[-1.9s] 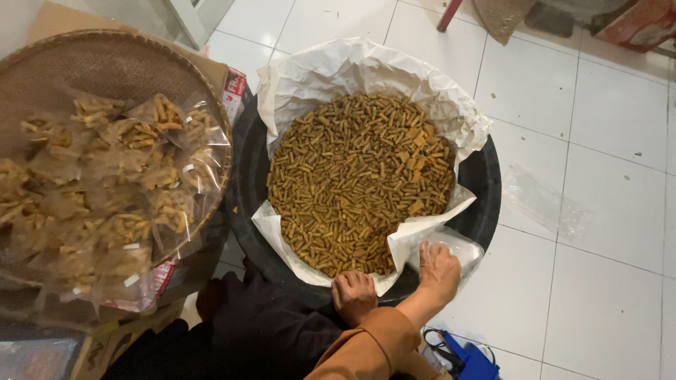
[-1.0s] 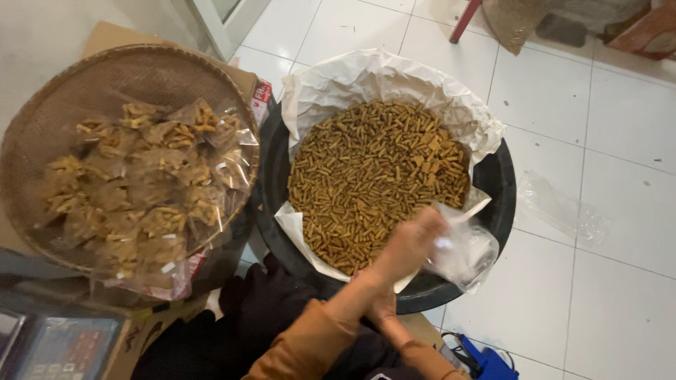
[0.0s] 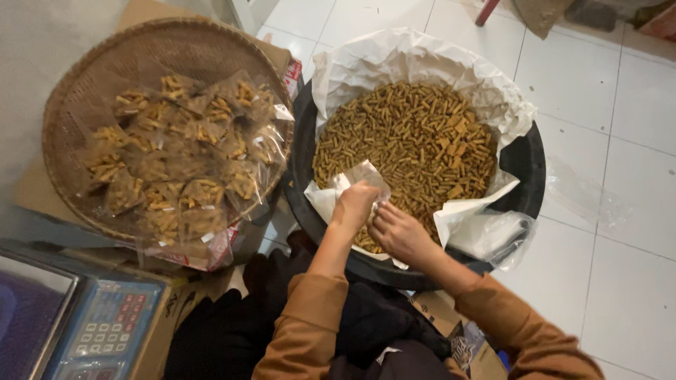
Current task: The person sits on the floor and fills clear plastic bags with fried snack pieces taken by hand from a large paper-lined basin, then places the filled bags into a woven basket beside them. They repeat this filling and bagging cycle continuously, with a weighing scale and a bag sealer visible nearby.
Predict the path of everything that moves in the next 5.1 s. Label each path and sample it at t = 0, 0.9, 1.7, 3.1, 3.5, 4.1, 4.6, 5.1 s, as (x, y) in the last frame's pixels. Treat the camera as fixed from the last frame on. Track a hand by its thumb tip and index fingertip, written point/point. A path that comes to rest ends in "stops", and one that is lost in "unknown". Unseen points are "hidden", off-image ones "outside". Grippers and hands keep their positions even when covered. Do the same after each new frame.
small clear plastic bag: (364, 182) (364, 181) (337, 153) (344, 149) (343, 152) (355, 161) (370, 166) (378, 172)
handful of fried snack sticks: hidden hidden hidden hidden hidden (393, 211) (409, 164) (385, 162)
left hand: (370, 198)/(376, 196) (363, 169)/(360, 162) (340, 166)/(334, 148) (343, 165)/(337, 150) (346, 166)/(342, 154) (354, 172)/(360, 161) (370, 179)/(378, 169) (372, 178)/(372, 164)
right hand: (379, 236)/(376, 227) (392, 188)/(402, 185) (344, 242)/(337, 228) (350, 215)/(353, 188) (360, 238)/(367, 219) (401, 188)/(394, 187) (436, 149)/(417, 144) (415, 153)/(396, 147)

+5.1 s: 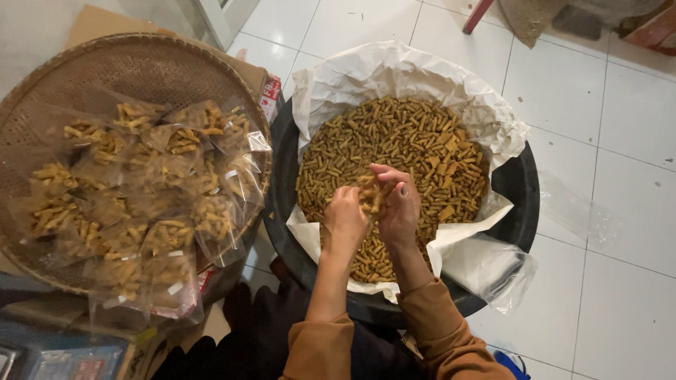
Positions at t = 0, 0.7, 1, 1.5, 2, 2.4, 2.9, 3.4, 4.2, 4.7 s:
small clear plastic bag: (365, 196) (317, 182) (318, 184) (330, 185) (336, 188) (341, 187) (353, 193) (365, 196) (353, 187) (336, 186)
handful of fried snack sticks: (373, 193) (310, 183) (311, 187) (320, 188) (327, 191) (332, 192) hidden hidden hidden hidden
handful of fried snack sticks: hidden hidden hidden hidden hidden hidden (379, 220) (392, 176) (352, 190) (334, 188)
left hand: (359, 203)/(358, 188) (302, 195)/(293, 167) (303, 195)/(296, 169) (316, 194)/(310, 168) (322, 194)/(318, 169) (327, 193)/(322, 169) (338, 198)/(336, 177) (354, 201)/(353, 178) (340, 196)/(333, 170) (325, 186)/(316, 164)
right hand: (404, 184)/(384, 176) (365, 171)/(373, 167) (302, 228)/(313, 192) (382, 210)/(389, 196) (345, 254)/(345, 240) (342, 259)/(342, 245) (386, 200)/(380, 200) (425, 166)/(410, 154) (422, 155)/(416, 150) (346, 239)/(344, 230)

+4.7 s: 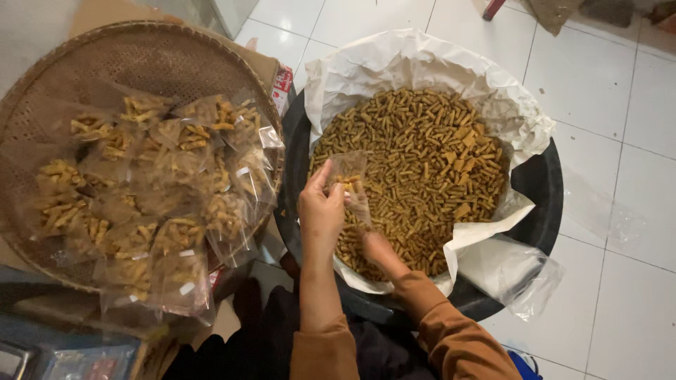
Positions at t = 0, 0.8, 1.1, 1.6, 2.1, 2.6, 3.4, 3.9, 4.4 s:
small clear plastic bag: (350, 183) (361, 200) (366, 210) (347, 215) outside (43, 142) (37, 124) hidden hidden
stack of clear plastic bags: (513, 273) (513, 273) (513, 273) (513, 273) (513, 273) (513, 273) (513, 273) (513, 273) (504, 263)
handful of fried snack sticks: (348, 185) (357, 199) (361, 200) (341, 204) outside (57, 138) hidden hidden hidden
left hand: (338, 183)/(329, 159) (352, 194)/(344, 166) (356, 205)/(355, 175) (334, 209)/(328, 174) outside outside outside (244, 147)/(240, 127) (500, 281)/(503, 279)
right hand: (357, 235)/(355, 225) (404, 245)/(399, 241) (412, 214)/(412, 210) (409, 233)/(413, 220) (392, 271)/(394, 263) (400, 281)/(402, 273) (397, 272)/(400, 269) (393, 287)/(405, 274) (381, 292)/(393, 279)

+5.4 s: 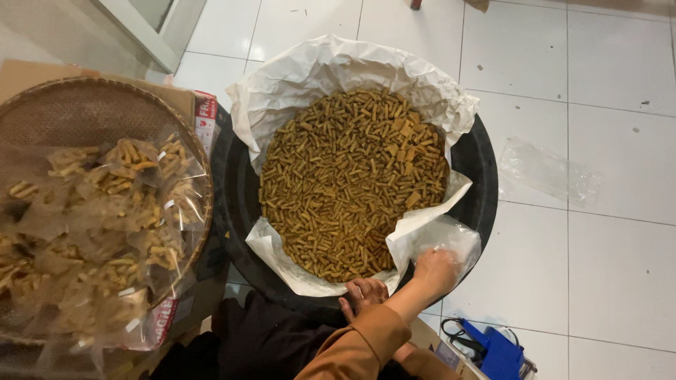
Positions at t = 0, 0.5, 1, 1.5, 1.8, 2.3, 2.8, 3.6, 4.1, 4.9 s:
small clear plastic bag: hidden hidden (405, 219) (329, 219) (333, 235) (327, 217) (269, 197) (262, 195) (267, 198) (266, 201)
left hand: (452, 267)/(450, 264) (453, 261)/(448, 259) (400, 235)/(380, 230) (332, 233)/(313, 229) (337, 235)/(321, 231) (321, 216)/(319, 212) (256, 198)/(255, 185) (246, 198)/(244, 185) (253, 200)/(249, 187) (252, 201)/(251, 189)
right hand: (341, 301)/(347, 285) (342, 296)/(347, 280) (345, 288)/(351, 274) (343, 247)/(332, 232) (343, 241)/(340, 230) (338, 246)/(323, 234) (322, 156)/(317, 149) (307, 249)/(305, 236) (345, 215)/(341, 215) (325, 227)/(329, 213)

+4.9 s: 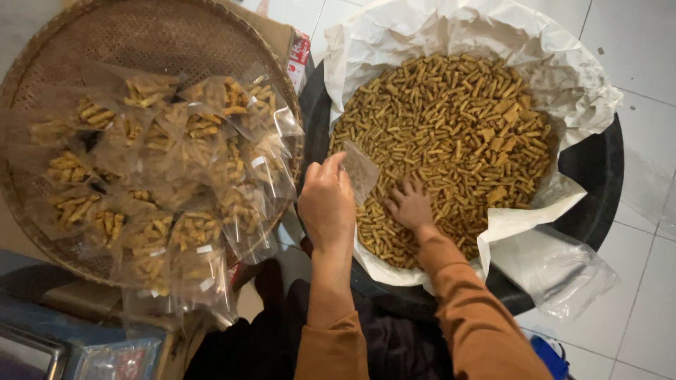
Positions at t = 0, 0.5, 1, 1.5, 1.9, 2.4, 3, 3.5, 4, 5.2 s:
small clear plastic bag: (358, 171) (365, 174) (382, 172) (393, 173) (381, 172) (346, 169) (355, 167) (398, 167) (408, 163) outside
handful of fried snack sticks: hidden hidden (431, 169) (403, 173) (371, 175) (335, 165) (346, 166) hidden hidden hidden
handful of fried snack sticks: hidden hidden hidden hidden hidden hidden hidden (449, 157) (423, 157) outside
left hand: (343, 169)/(342, 154) (353, 169)/(352, 153) (369, 168)/(372, 156) (381, 173)/(384, 159) (361, 175)/(361, 158) (323, 172)/(320, 148) (333, 166)/(331, 144) (377, 167)/(381, 144) (393, 174)/(391, 146) outside
right hand: (383, 201)/(389, 186) (385, 215)/(389, 201) (456, 148)/(433, 144) (425, 154)/(418, 146) (461, 98)/(458, 94) (353, 182)/(361, 156) (382, 216)/(385, 206) (475, 142)/(457, 130) (462, 164)/(437, 147) (373, 229)/(374, 212)

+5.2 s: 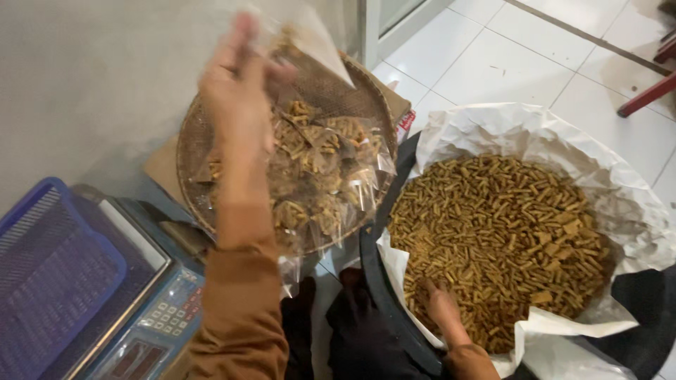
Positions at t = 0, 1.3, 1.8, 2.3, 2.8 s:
stack of clear plastic bags: hidden (587, 372) (569, 365) (567, 365) (576, 369)
left hand: (262, 49)/(246, 15) outside (549, 373)/(553, 371) (558, 379)/(545, 378) outside/(564, 379)
right hand: (414, 289)/(419, 275) (463, 346)/(467, 344) (459, 347)/(464, 351) (462, 345)/(468, 350) (463, 342)/(469, 344)

